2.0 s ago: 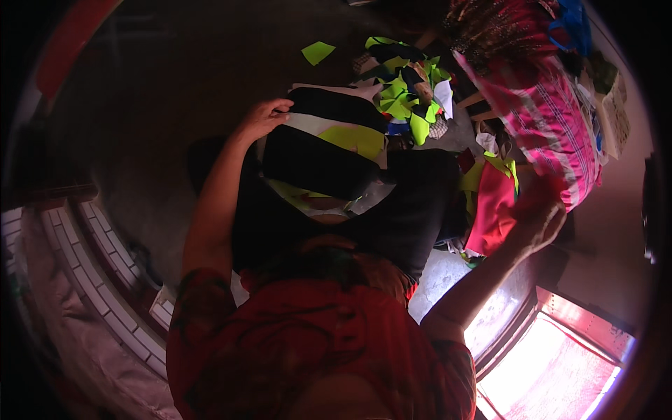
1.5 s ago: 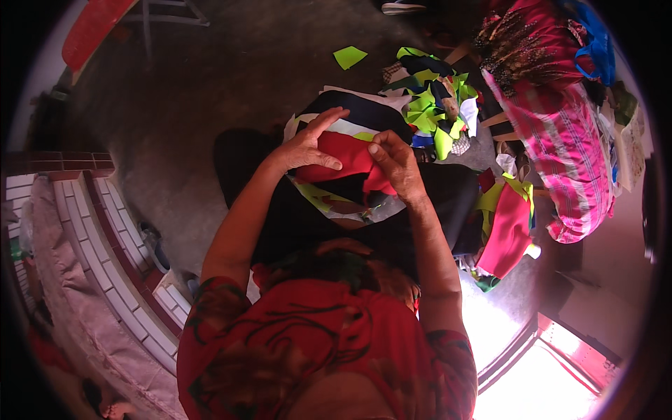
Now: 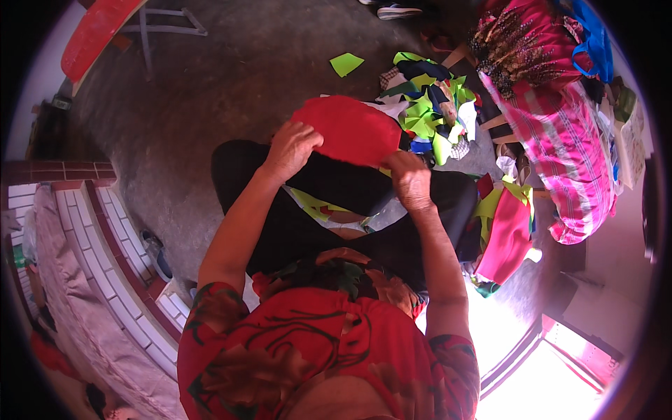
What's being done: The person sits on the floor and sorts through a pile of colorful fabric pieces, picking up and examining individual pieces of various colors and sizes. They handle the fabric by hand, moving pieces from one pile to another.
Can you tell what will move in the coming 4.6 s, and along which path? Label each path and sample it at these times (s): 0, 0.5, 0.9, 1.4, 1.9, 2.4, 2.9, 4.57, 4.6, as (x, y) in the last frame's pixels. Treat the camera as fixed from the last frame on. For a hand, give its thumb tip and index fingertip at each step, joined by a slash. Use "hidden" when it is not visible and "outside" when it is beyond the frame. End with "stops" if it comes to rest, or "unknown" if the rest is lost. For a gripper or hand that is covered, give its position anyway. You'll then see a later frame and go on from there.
plain red fabric piece: (346, 130) (344, 140) (340, 149) (342, 150) (317, 127) stops
pinkish-red fabric piece with a seam: (506, 235) (506, 235) (506, 235) (506, 235) (506, 235) (506, 235) (506, 235) (366, 163) (366, 162)
left hand: (308, 148)/(314, 144) (303, 168)/(309, 169) (300, 181)/(303, 180) (307, 186)/(304, 181) (310, 177)/(327, 139) (305, 178)/(323, 137) (309, 180)/(321, 140) (332, 163)/(333, 148) (332, 163)/(333, 148)
right hand: (391, 167)/(388, 164) (374, 183)/(370, 180) (372, 192)/(367, 187) (361, 201)/(365, 196) (353, 202)/(348, 164) (391, 180)/(400, 152) (489, 225)/(508, 215) (391, 165)/(406, 154) (388, 166)/(406, 152)

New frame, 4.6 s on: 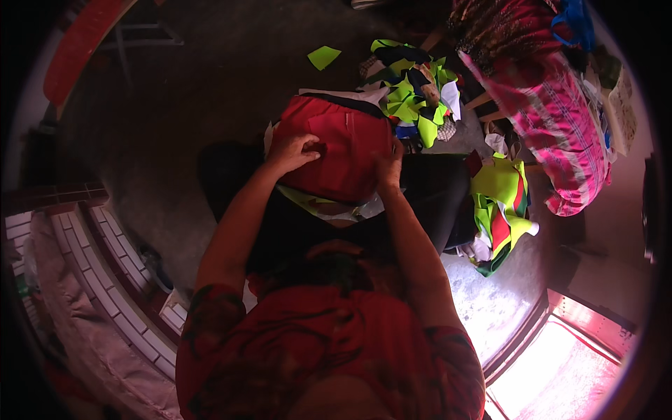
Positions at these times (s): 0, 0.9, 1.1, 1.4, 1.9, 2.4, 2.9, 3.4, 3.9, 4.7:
pinkish-red fabric piece with a seam: (352, 151) (361, 134) (369, 123) (358, 144) (358, 148) (361, 143) stops
left hand: (318, 155)/(317, 141) (336, 132)/(343, 119) (327, 126)/(336, 114) (330, 154)/(339, 143) (322, 165)/(331, 153) (332, 168)/(339, 132) (325, 192)/(340, 143) (321, 198)/(334, 149) (318, 193)/(334, 140) (320, 189)/(337, 139)
right hand: (374, 154)/(392, 138) (388, 144)/(400, 108) (393, 149)/(395, 127) (382, 164)/(379, 158) (388, 173)/(390, 169) (355, 175)/(358, 141) (350, 192)/(355, 145) (341, 194)/(350, 151) (345, 193)/(351, 144) (478, 203)/(494, 174)

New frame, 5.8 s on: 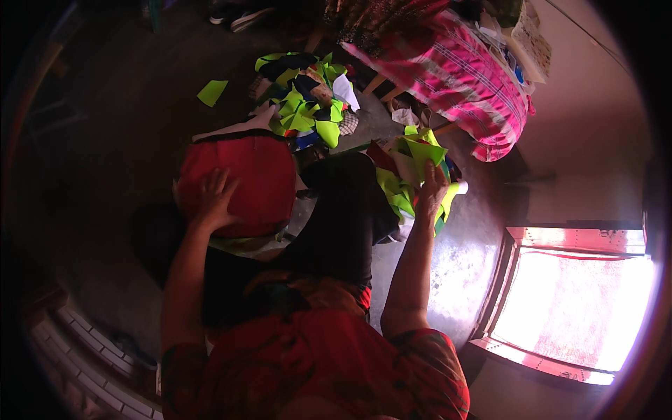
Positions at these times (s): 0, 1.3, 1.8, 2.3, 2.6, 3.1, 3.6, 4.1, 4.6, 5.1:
neon green angular fabric piece: (425, 156) (242, 190) (206, 122) (215, 153) (213, 152) stops
left hand: (239, 222)/(238, 178) (245, 197)/(247, 190) (204, 134)/(204, 124) (206, 154)/(207, 148) (215, 158)/(215, 152) (228, 169)/(229, 177) (232, 179)/(218, 154) (230, 173)/(216, 146) (230, 183)/(219, 156) (231, 184)/(221, 158)
right hand: (429, 163)/(424, 161) (271, 175)/(264, 170) (278, 173)/(270, 173) (275, 179)/(268, 179) (276, 178)/(268, 178) (271, 181)/(265, 181) (263, 184)/(257, 182) (401, 173)/(404, 160) (435, 199)/(444, 190) (445, 198)/(448, 197)

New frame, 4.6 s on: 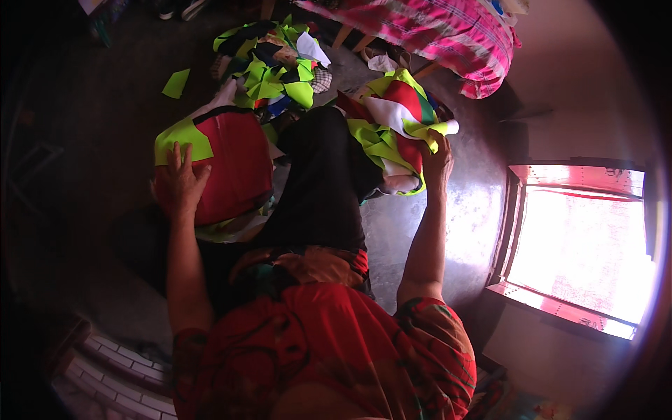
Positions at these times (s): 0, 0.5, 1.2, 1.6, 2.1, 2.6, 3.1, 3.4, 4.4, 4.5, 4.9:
neon green triangular fabric piece: (428, 133) (427, 132) (447, 138) (455, 124) (268, 166) (243, 160) (224, 133) (220, 135) (221, 136) (218, 134) (228, 120)
left hand: (206, 168)/(189, 145) (207, 169)/(191, 146) (205, 170)/(190, 147) (208, 168)/(191, 142) (236, 170)/(229, 140) (226, 158)/(225, 155) (192, 126)/(185, 116) (195, 135)/(184, 122) (202, 131)/(193, 126) (200, 129)/(189, 122) (222, 131)/(218, 116)
right hand: (424, 144)/(432, 133) (434, 142)/(438, 140) (465, 132)/(464, 129) (482, 109)/(475, 106) (247, 152)/(249, 149) (267, 144)/(257, 133) (255, 108)/(249, 89) (249, 141)/(237, 120) (241, 151)/(224, 125) (239, 156)/(221, 127) (244, 164)/(224, 135)

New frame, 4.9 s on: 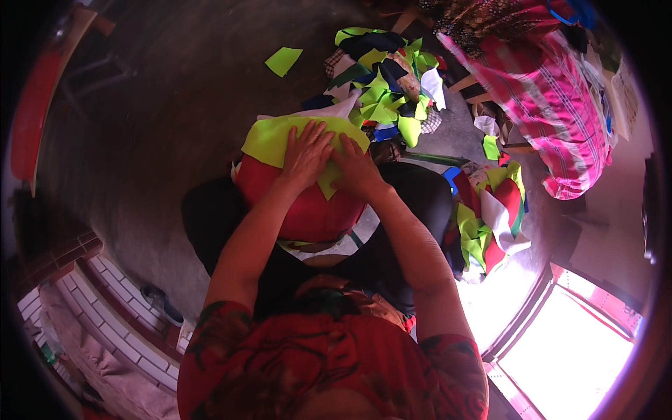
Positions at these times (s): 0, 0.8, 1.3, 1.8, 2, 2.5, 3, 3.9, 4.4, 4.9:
long dark green fabric strip: hidden hidden (497, 265) (497, 265) (497, 265) (497, 265) (497, 265) (498, 277) (509, 274) (527, 337)
left hand: (330, 147)/(331, 129) (320, 171)/(333, 146) (331, 179)/(337, 152) (474, 231)/(502, 207) (473, 261)/(498, 235) (467, 253)/(484, 226) (467, 255)/(483, 223) (465, 251)/(483, 224) (467, 246)/(486, 225) (479, 252)/(500, 221)
right hand: (338, 187)/(328, 149) (422, 298)/(407, 271) (425, 295)/(418, 285) (412, 273)/(410, 266) (413, 268)/(410, 262) (405, 253)/(404, 246) (394, 241)/(394, 237) (476, 281)/(480, 277) (484, 263)/(486, 264) (538, 353)/(539, 346)

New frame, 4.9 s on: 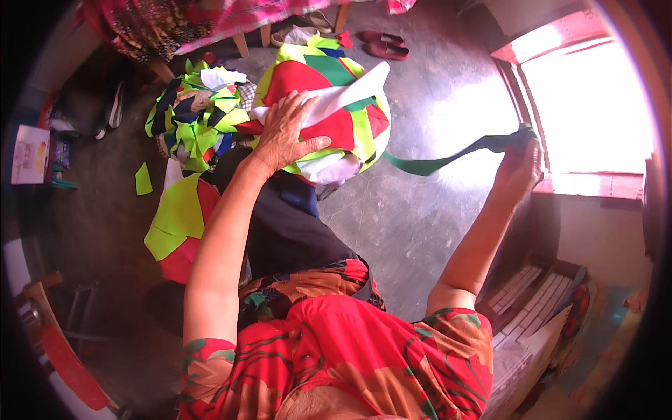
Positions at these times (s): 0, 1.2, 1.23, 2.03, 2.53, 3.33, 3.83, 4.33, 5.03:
long dark green fabric strip: (467, 150) (158, 268) (158, 266) (115, 270) (99, 250) (109, 251) (112, 259) (137, 248) (155, 233)
left hand: (327, 142)/(315, 98) (169, 276)/(160, 274) (168, 276)/(157, 273) (87, 279)/(70, 270) (67, 270)/(51, 259) (81, 262)/(67, 248) (83, 260)/(64, 249) (112, 251)/(92, 235) (134, 269)/(125, 260)
right hand: (537, 141)/(529, 133) (160, 251)/(159, 245) (160, 246)/(159, 241) (181, 212)/(181, 216) (185, 235)/(185, 236) (185, 219)/(176, 214) (183, 269)/(182, 272) (174, 243)/(164, 270) (176, 182)/(165, 174)

